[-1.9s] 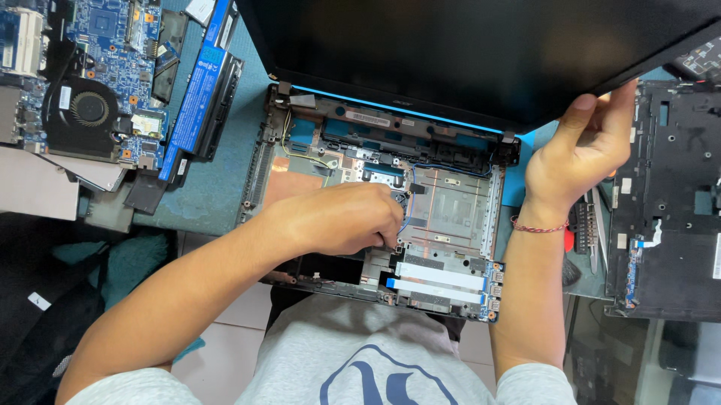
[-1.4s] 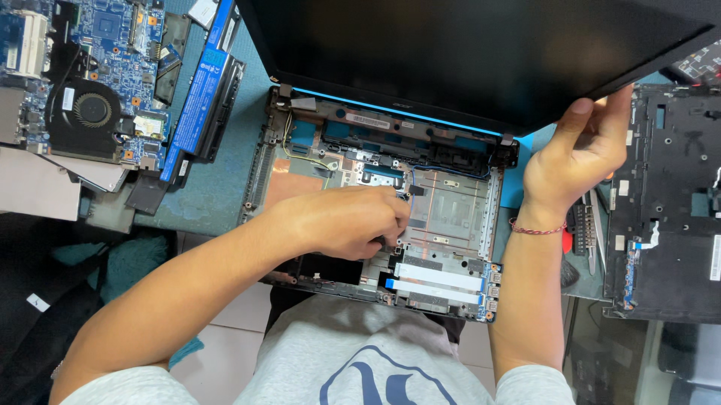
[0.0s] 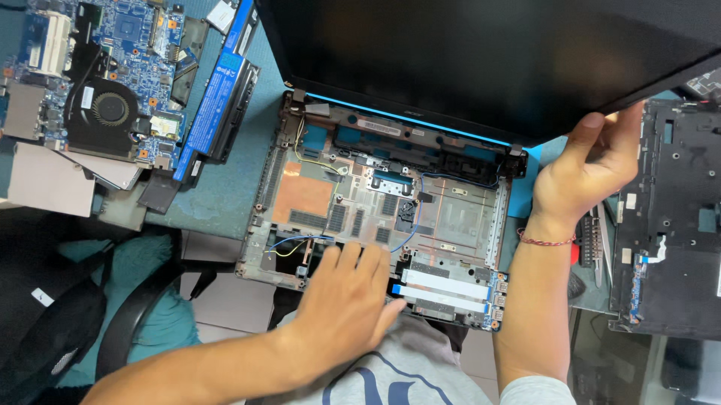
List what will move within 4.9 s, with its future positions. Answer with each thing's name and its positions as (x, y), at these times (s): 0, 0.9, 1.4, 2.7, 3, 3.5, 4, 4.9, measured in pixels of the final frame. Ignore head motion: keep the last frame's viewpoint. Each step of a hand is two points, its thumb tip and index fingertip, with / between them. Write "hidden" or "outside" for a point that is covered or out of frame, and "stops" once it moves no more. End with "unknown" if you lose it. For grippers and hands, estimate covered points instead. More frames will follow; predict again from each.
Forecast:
black Acer laptop with stripped chassis: (408, 141) (402, 141) (406, 141) (408, 141) (405, 141) (408, 142) (409, 137) (392, 184)
thin blue wire: (403, 243) (381, 250) (375, 249) (380, 250) stops
left hand: (408, 312)/(378, 260) (298, 262)/(300, 243) (279, 247)/(289, 247) (285, 255)/(301, 258) (308, 243)/(308, 256) (316, 244)/(311, 249) (218, 232)/(221, 204) (196, 270)/(199, 229)
right hand: (601, 120)/(625, 91) (596, 119)/(626, 87) (593, 123)/(609, 96) (592, 125)/(620, 90) (593, 124)/(615, 95) (596, 118)/(625, 87) (588, 105)/(616, 75) (539, 131)/(540, 106)

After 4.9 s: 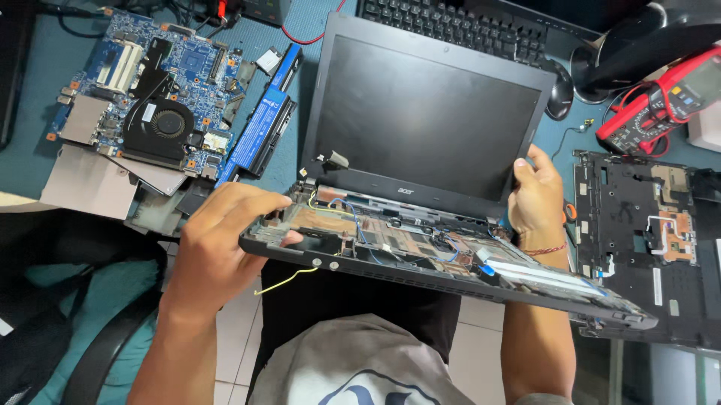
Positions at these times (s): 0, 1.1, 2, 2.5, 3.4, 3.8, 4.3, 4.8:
black Acer laptop with stripped chassis: (417, 197) (401, 206) (401, 212) stops
thin blue wire: (370, 242) (370, 242) (384, 262) (389, 275) (386, 278) (388, 274) (396, 255) (398, 248)
thin yellow wire: (287, 279) (287, 279) (287, 263) stops
left hand: (293, 239)/(287, 212) (285, 239)/(279, 221) (255, 293)/(250, 275) (362, 268)/(380, 259) (367, 279)/(369, 280) (372, 275)/(368, 285) (391, 269)/(373, 265) (386, 253)/(380, 260)
right hand: (518, 168)/(517, 150) (490, 199)/(495, 189) (399, 265)/(400, 264) (408, 280)/(408, 279) (409, 270)/(407, 268) (412, 267)/(412, 266) (425, 257)/(425, 251) (422, 250)/(423, 249)

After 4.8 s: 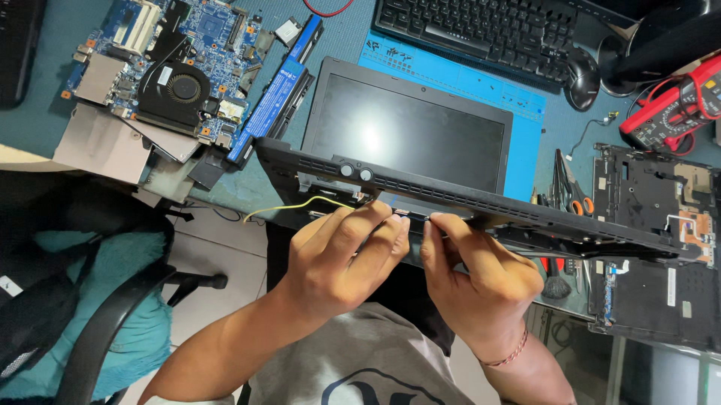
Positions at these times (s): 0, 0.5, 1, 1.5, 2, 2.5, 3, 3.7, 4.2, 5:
thin blue wire: (417, 218) (418, 221) (396, 231) (375, 240) (375, 254) hidden hidden (372, 250) (393, 268) (431, 243)
thin yellow wire: (297, 206) (297, 206) (297, 206) (297, 206) (288, 221) (301, 219) (289, 234) (301, 231) stops
left hand: (404, 223)/(397, 230) (394, 229)/(409, 211) (397, 225)/(397, 226) (370, 252)/(360, 245) (371, 226)/(362, 227) (371, 230)/(356, 254) (370, 228)/(352, 256) (384, 285)/(388, 282) (389, 276)/(414, 254) (410, 256)/(421, 246)
right hand: (438, 225)/(439, 225) (436, 226)/(441, 243) (440, 231)/(448, 227) (424, 233)/(440, 233) (411, 229)/(406, 198) (397, 233)/(392, 229) (394, 232)/(400, 225) (400, 307)/(391, 296) (399, 292)/(418, 294) (428, 270)/(440, 268)

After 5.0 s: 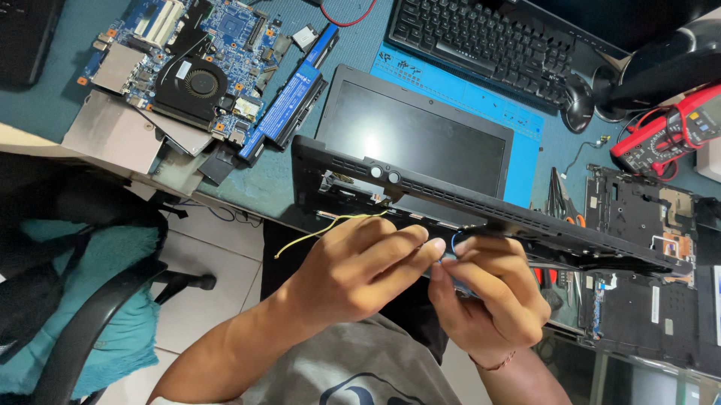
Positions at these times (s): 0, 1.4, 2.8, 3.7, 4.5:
thin blue wire: (452, 245) (444, 286) (422, 280) (432, 272) (435, 267)
left hand: (426, 258)/(437, 249) (408, 231)/(432, 223) (422, 242)/(438, 225) (425, 239)/(436, 215) (416, 238)/(435, 215)
right hand: (441, 273)/(452, 272) (449, 262)/(447, 265) (441, 259)/(436, 257) (440, 242)/(452, 243) (442, 227)/(449, 239)

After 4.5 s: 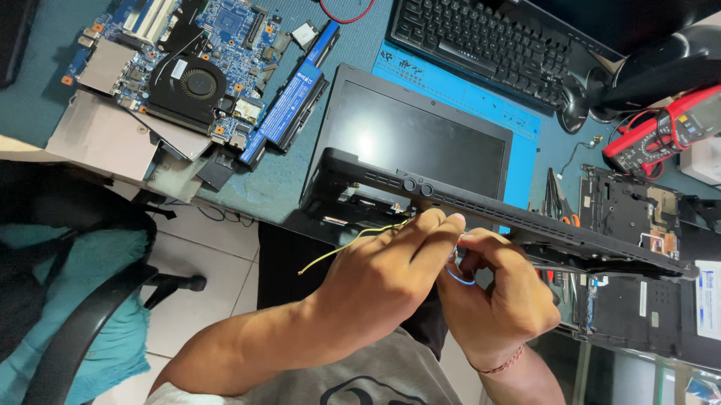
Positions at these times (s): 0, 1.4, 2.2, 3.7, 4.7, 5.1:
thin blue wire: (456, 277) (466, 301) (446, 296) (427, 295) (450, 293) (450, 290)
left hand: (438, 248)/(458, 225) (431, 270)/(445, 255) (416, 247)/(423, 239) (418, 250)/(420, 239) (447, 268)/(456, 256) (445, 266)/(459, 256)
right hand: (460, 234)/(468, 248) (451, 260)/(461, 281) (439, 263)/(441, 266) (438, 263)/(428, 266) (462, 277)/(466, 274) (462, 278)/(465, 271)

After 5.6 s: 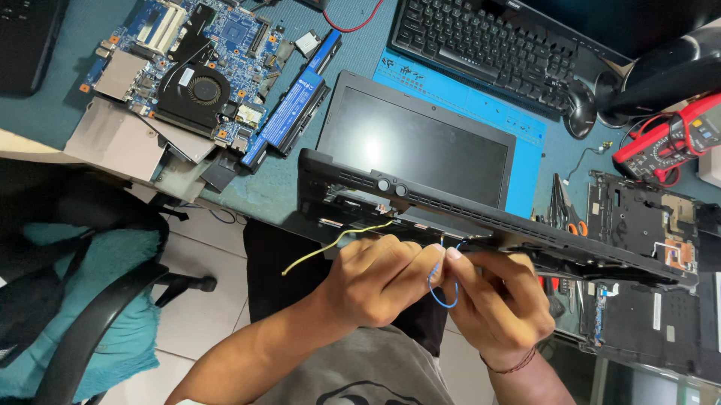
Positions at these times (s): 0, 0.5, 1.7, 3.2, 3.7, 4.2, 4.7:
thin blue wire: (435, 295) (427, 289) (438, 278) (421, 248) (432, 251) (436, 248) (388, 271)
left hand: (439, 270)/(437, 256) (429, 266)/(435, 253) (422, 300)/(430, 280) (416, 262)/(408, 263) (430, 266)/(425, 262) (431, 260)/(430, 263) (306, 328)/(252, 312)
right hand: (451, 271)/(452, 263) (460, 247)/(442, 249) (456, 279)/(460, 282) (517, 261)/(475, 258) (511, 269)/(475, 268) (512, 229)/(487, 275) (643, 151)/(601, 142)

